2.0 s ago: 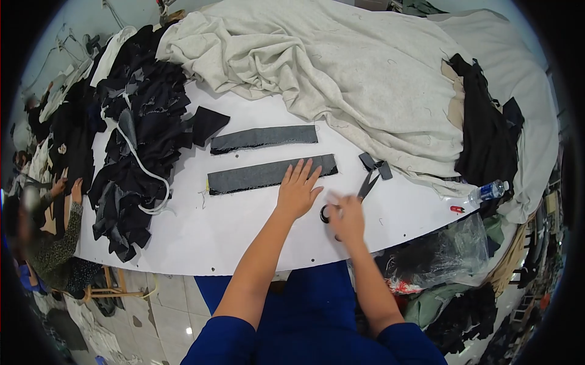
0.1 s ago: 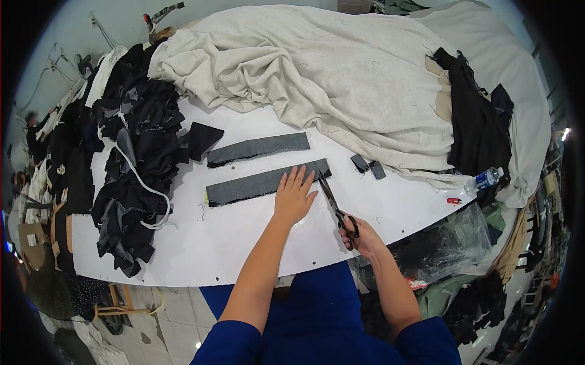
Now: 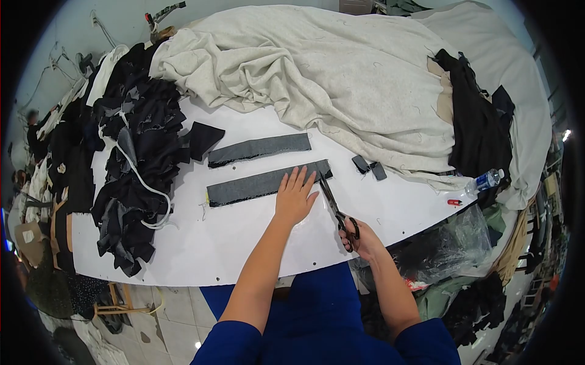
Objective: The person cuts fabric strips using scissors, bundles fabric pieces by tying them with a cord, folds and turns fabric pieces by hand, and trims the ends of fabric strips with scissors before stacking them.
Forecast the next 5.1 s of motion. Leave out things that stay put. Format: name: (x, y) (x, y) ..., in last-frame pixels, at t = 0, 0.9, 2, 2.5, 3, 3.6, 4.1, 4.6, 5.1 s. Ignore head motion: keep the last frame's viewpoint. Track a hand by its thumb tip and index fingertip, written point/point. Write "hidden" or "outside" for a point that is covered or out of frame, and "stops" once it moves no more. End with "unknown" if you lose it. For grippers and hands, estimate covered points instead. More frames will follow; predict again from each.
black scissors: (336, 210) (330, 204) (330, 202) (331, 201) (330, 195) (330, 197) (339, 193) (374, 183) (378, 185)
right hand: (342, 218)/(336, 216) (325, 210)/(327, 217) (318, 209)/(326, 217) (320, 213)/(329, 218) (319, 202)/(331, 212) (318, 207)/(328, 211) (328, 207)/(337, 208) (375, 202)/(379, 188) (270, 191)/(270, 171)

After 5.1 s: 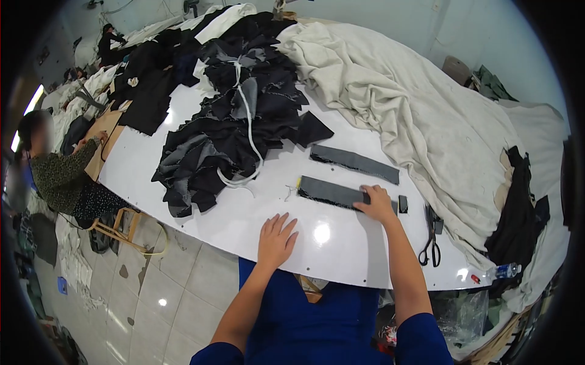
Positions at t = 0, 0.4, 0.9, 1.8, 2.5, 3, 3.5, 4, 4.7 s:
grey folded fabric strip: (346, 196) (343, 195) (341, 191) (362, 157) stops
grey and black fabric piece: (245, 99) (245, 99) (245, 99) (245, 99) (245, 99) (245, 99) (245, 99) (258, 103) (336, 257)
white fabric cord: (251, 141) (251, 141) (251, 141) (251, 141) (249, 140) (216, 132) (226, 149) (223, 161) (223, 161)
small grey fabric offcut: (403, 204) (403, 204) (403, 204) (403, 204) (403, 204) (424, 219) stops
left hand: (295, 235)/(295, 222) (295, 234)/(295, 221) (293, 233)/(294, 223) (279, 221)/(283, 211) (253, 129)/(245, 125) (169, 116)/(169, 117) (239, 161)/(221, 167) (251, 105)/(245, 105) (306, 251)/(309, 248)
right hand: (357, 204)/(363, 187) (357, 207)/(360, 189) (354, 196)/(356, 183) (359, 195)/(368, 180) (408, 223)/(418, 213) (409, 235)/(424, 221) (389, 245)/(400, 230) (389, 243)/(401, 230) (372, 263)/(373, 253)

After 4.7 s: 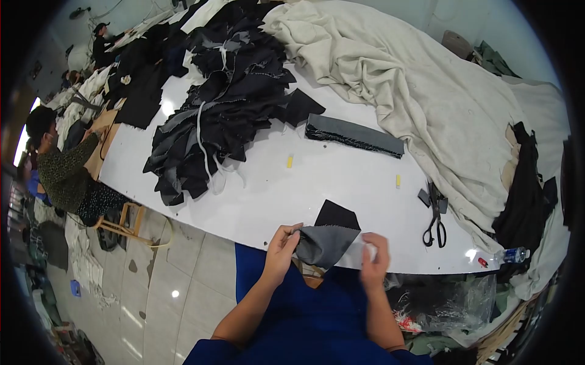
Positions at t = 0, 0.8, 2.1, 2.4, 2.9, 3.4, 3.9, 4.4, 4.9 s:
grey and black fabric piece: (327, 239) (283, 249) (279, 258) (296, 262) (316, 275) (313, 260) (249, 243) (248, 244) (264, 253)
left hand: (295, 233)/(299, 230) (257, 249)/(255, 239) (234, 231)/(245, 216) (283, 247)/(272, 220) (303, 259)/(310, 239) (294, 247)/(296, 233) (210, 228)/(210, 219) (181, 238)/(180, 230) (191, 241)/(192, 234)
right hand: (367, 245)/(368, 235) (349, 249)/(358, 241) (345, 266)/(347, 267) (340, 259)/(338, 246) (317, 273)/(325, 262) (334, 257)/(338, 229) (302, 268)/(308, 229) (316, 246)/(313, 233) (336, 243)/(335, 231)

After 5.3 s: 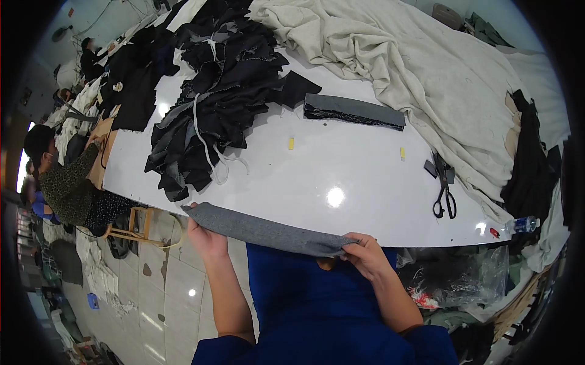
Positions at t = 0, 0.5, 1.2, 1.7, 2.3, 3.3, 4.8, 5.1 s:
grey and black fabric piece: (270, 234) (281, 236) (287, 242) (292, 248) (303, 257) (341, 208) (345, 149) (347, 149)
left hand: (191, 210)/(194, 207) (221, 208)/(227, 205) (329, 238)/(328, 235) (325, 232)/(322, 237) (323, 233)/(321, 250) (280, 211)/(275, 202) (329, 161)/(317, 140) (329, 160)/(318, 140)
right hand: (343, 246)/(334, 239) (345, 248)/(326, 242) (351, 240)/(332, 243) (344, 241)/(343, 226) (372, 217)/(365, 204) (409, 204)/(417, 190) (373, 161)/(374, 146) (376, 161)/(377, 147)

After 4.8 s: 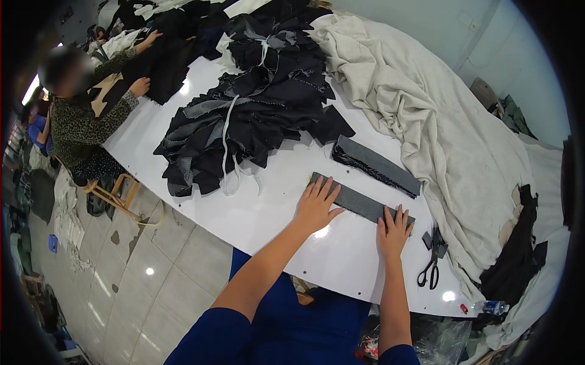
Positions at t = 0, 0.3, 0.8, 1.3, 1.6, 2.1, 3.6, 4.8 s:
right hand: (381, 221)/(386, 207) (383, 221)/(388, 208) (397, 234)/(405, 222) (408, 225)/(412, 227) (398, 225)/(409, 214) (402, 235)/(408, 230) (417, 283)/(428, 273) (381, 230)/(392, 218)

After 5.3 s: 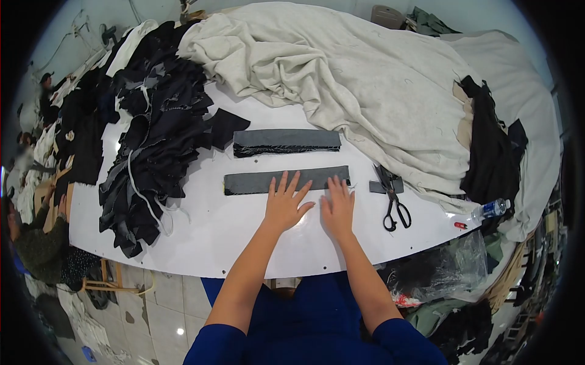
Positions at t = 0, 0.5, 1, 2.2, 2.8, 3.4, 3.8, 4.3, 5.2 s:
black scissors: (393, 200) (392, 200) (393, 202) (393, 202) (393, 202) (393, 202) (392, 200) (393, 200) (378, 222)
left hand: (313, 204)/(311, 182) (313, 204)/(310, 181) (286, 190)/(282, 173) (228, 183)/(225, 173) (228, 182)/(225, 172) (229, 177)/(227, 168) (337, 191)/(338, 173) stops
right hand: (327, 199)/(333, 182) (390, 220)/(395, 209) (346, 192)/(346, 176) (349, 186)/(346, 173) (349, 182)/(344, 175) (351, 184)/(348, 177) (389, 220)/(396, 207) (391, 224)/(398, 204) (373, 235)/(375, 223)

